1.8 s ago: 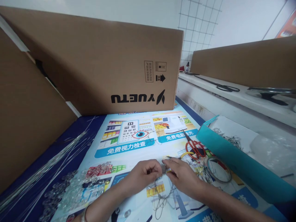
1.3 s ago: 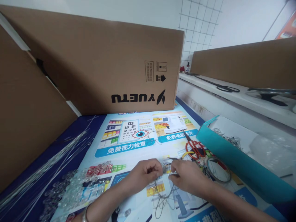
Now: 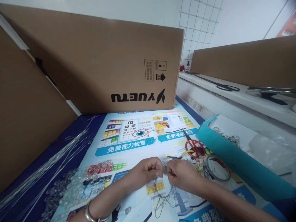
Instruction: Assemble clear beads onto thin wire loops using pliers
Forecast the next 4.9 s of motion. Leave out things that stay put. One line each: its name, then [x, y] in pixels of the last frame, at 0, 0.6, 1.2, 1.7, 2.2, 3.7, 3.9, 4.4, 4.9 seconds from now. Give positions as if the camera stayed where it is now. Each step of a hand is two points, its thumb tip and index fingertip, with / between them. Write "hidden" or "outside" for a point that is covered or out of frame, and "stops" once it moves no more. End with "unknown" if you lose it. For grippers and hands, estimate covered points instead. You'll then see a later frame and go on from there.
yellow-handled needle-nose pliers: [178, 157] [178, 157] [178, 161] [175, 151] [170, 157] [169, 160] stops
wire loop with clear bead: [165, 168] [165, 167] [157, 161] [154, 160] [154, 160] [157, 161] stops
left hand: [164, 172]/[162, 174] [163, 171]/[161, 174] [156, 163]/[153, 165] [149, 164]/[151, 164] [149, 163]/[150, 164] [155, 159]/[154, 164] stops
right hand: [173, 172]/[172, 174] [173, 170]/[174, 171] [187, 165]/[182, 158] [181, 157]/[178, 152] [172, 159]/[173, 157] [171, 163]/[172, 162] stops

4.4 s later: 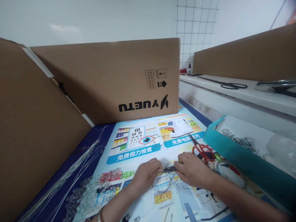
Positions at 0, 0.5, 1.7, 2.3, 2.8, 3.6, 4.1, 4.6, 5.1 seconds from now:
yellow-handled needle-nose pliers: [175, 168] [176, 168] [178, 167] [180, 158] stops
wire loop with clear bead: [164, 168] [164, 169] [164, 169] [162, 164] [162, 162] hidden hidden hidden hidden
left hand: [162, 168]/[161, 173] [162, 169]/[161, 174] [162, 170]/[163, 175] [158, 165]/[159, 168] [157, 165]/[160, 168] [157, 165]/[160, 166] [157, 166]/[160, 167] [156, 168]/[159, 168] [156, 168]/[158, 169]
right hand: [178, 170]/[179, 169] [178, 171]/[179, 169] [180, 170]/[182, 169] [180, 162]/[181, 157] [186, 155]/[179, 146] [177, 208]/[160, 201] [182, 182]/[168, 183] [179, 173]/[174, 174] [185, 164]/[180, 158]

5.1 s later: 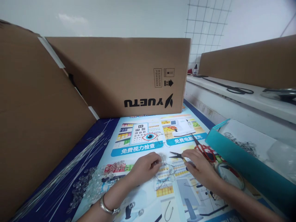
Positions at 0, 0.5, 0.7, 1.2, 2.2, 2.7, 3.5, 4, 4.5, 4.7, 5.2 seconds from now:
thin bent wire loop: hidden hidden hidden hidden hidden hidden [175, 186] [171, 173] [169, 170] [164, 159] [157, 151]
left hand: [159, 164]/[161, 165] [160, 163]/[161, 166] [160, 164]/[161, 165] [161, 164]/[161, 165] [160, 162]/[161, 159] [158, 159]/[160, 158] [173, 184]/[179, 185] [168, 173]/[172, 174] [166, 171]/[171, 171] [162, 162]/[165, 162] [155, 153]/[157, 153]
right hand: [187, 162]/[182, 156] [183, 170]/[181, 171] [181, 191]/[182, 195] [174, 207]/[174, 208] outside outside [181, 196]/[180, 197] outside outside outside outside

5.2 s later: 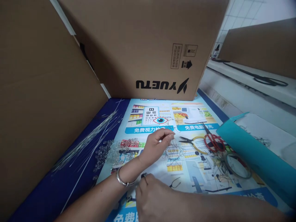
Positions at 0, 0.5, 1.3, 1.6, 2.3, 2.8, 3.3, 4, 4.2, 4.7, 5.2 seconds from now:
yellow-handled needle-nose pliers: [194, 142] [194, 142] [194, 143] [193, 144] [206, 138] [190, 155] [187, 157] [190, 154] [190, 154] [189, 157] [190, 157]
thin bent wire loop: [174, 134] [177, 139] [178, 141] [178, 141] [176, 140] [172, 136] [172, 136] [173, 137] [173, 137] [174, 141] [175, 142]
left hand: [172, 136]/[174, 136] [175, 136]/[176, 139] [177, 141]/[175, 146] [177, 140]/[175, 146] [176, 140]/[175, 145] [169, 136]/[169, 139] [169, 137]/[171, 138] [171, 137]/[172, 140] [170, 137]/[172, 139] [172, 137]/[174, 141] [174, 137]/[174, 141]
right hand: [138, 207]/[143, 201] [182, 152]/[182, 155] [201, 144]/[193, 142] [204, 144]/[196, 144] [206, 140]/[201, 136] [191, 158]/[186, 162] [188, 161]/[184, 164] [192, 156]/[187, 161] [192, 157]/[187, 162] [191, 162]/[187, 166] [192, 163]/[189, 168]

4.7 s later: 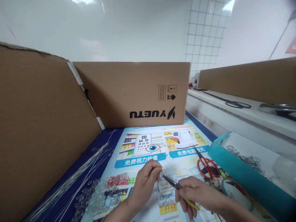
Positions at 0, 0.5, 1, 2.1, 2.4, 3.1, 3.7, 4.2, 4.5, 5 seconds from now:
yellow-handled needle-nose pliers: [180, 189] [181, 189] [181, 190] [178, 191] [178, 191] [179, 187] [177, 193] stops
right hand: [180, 195]/[178, 201] [181, 196]/[180, 204] [182, 196]/[181, 205] [177, 197]/[177, 205] [178, 196]/[178, 206] [177, 191]/[176, 200] [175, 197]/[175, 207] stops

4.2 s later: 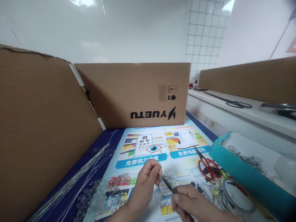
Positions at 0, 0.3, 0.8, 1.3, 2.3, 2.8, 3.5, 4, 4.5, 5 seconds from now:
yellow-handled needle-nose pliers: [176, 194] [177, 192] [177, 193] [177, 193] [178, 189] [182, 182] [183, 181] [182, 183] [182, 184] [181, 182]
thin bent wire loop: [160, 172] [161, 172] [162, 173] [162, 173] [162, 173] [162, 172] [167, 181] stops
left hand: [159, 165]/[160, 171] [161, 165]/[161, 172] [161, 165]/[161, 173] [161, 166]/[161, 173] [158, 171]/[160, 173] [160, 163]/[160, 171] [168, 171]/[166, 179] stops
right hand: [174, 197]/[175, 209] [176, 197]/[176, 206] [176, 197]/[176, 207] [175, 198]/[177, 208] [175, 192]/[175, 201] [181, 185]/[182, 188] [188, 177]/[182, 172] [187, 180]/[181, 174] stops

